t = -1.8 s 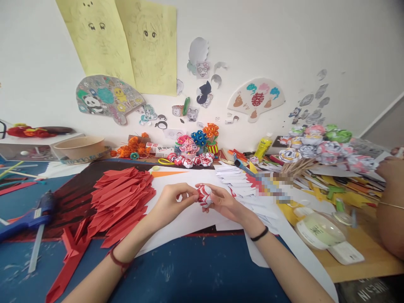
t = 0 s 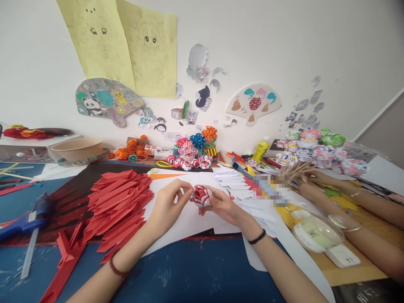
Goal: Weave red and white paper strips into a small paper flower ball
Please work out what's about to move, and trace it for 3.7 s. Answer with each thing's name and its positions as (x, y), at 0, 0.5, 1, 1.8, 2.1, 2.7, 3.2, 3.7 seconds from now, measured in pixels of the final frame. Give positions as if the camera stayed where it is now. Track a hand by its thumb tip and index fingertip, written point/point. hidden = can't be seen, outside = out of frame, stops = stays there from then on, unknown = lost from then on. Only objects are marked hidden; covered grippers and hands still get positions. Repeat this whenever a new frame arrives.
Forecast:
left hand: (191, 190)/(192, 192) (205, 211)/(205, 183) (198, 204)/(196, 187) (201, 203)/(200, 184) (200, 203)/(200, 186) (200, 207)/(203, 192) (197, 203)/(198, 182) (198, 206)/(198, 182)
right hand: (211, 197)/(196, 189) (217, 194)/(198, 192) (213, 195)/(196, 183) (203, 207)/(201, 181) (202, 201)/(204, 182) (207, 200)/(204, 192) (203, 199)/(201, 181) (202, 201)/(202, 182)

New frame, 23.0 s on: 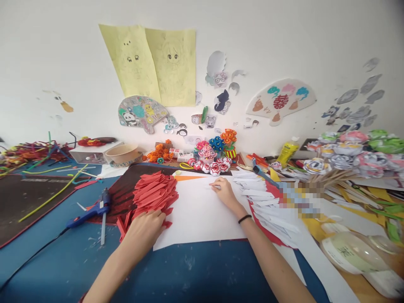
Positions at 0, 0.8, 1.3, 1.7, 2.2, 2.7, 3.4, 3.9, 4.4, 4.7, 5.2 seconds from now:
folded red paper strip: (167, 224) (217, 182) (219, 186) (218, 186) (216, 187) (214, 188) (213, 188) (214, 188) (215, 186) (214, 188) (214, 192)
left hand: (166, 220)/(164, 225) (212, 183)/(219, 180) (216, 186)/(223, 185) (212, 185)/(216, 185) (210, 187)/(213, 188) (208, 188)/(209, 187) (209, 189)/(208, 188) (209, 189)/(210, 188) (210, 187)/(211, 185) (211, 188)/(210, 188) (211, 190)/(213, 189)
right hand: (213, 187)/(209, 185) (215, 187)/(214, 180) (218, 188)/(215, 183) (221, 187)/(220, 185) (220, 189)/(217, 187) (219, 188)/(217, 187) (223, 189)/(218, 187) (219, 190)/(217, 189) (221, 186)/(218, 187) (221, 189)/(218, 190) (220, 192)/(219, 195)

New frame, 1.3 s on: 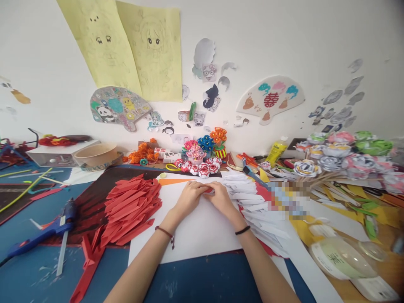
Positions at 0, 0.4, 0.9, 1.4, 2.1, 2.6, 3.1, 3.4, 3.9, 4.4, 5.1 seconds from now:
folded red paper strip: (208, 190) (207, 190) (204, 192) (202, 192) (201, 193) (202, 193) (202, 191) (202, 193) (202, 197) (202, 198) (200, 186)
left hand: (204, 191)/(212, 189) (200, 190)/(204, 189) (198, 193)/(201, 193) (196, 193)/(197, 192) (197, 194)/(195, 194) (197, 195)/(198, 193) (198, 192)/(198, 191) (199, 194)/(198, 193) (198, 196)/(201, 194) (198, 197)/(197, 198) (195, 188)/(197, 184)
right hand: (207, 192)/(203, 187) (210, 191)/(208, 189) (208, 194)/(205, 191) (208, 193)/(205, 192) (211, 193)/(206, 192) (207, 195)/(205, 194) (209, 191)/(206, 192) (209, 194)/(207, 195) (208, 197)/(208, 201) (207, 198)/(209, 199) (207, 188)/(203, 183)

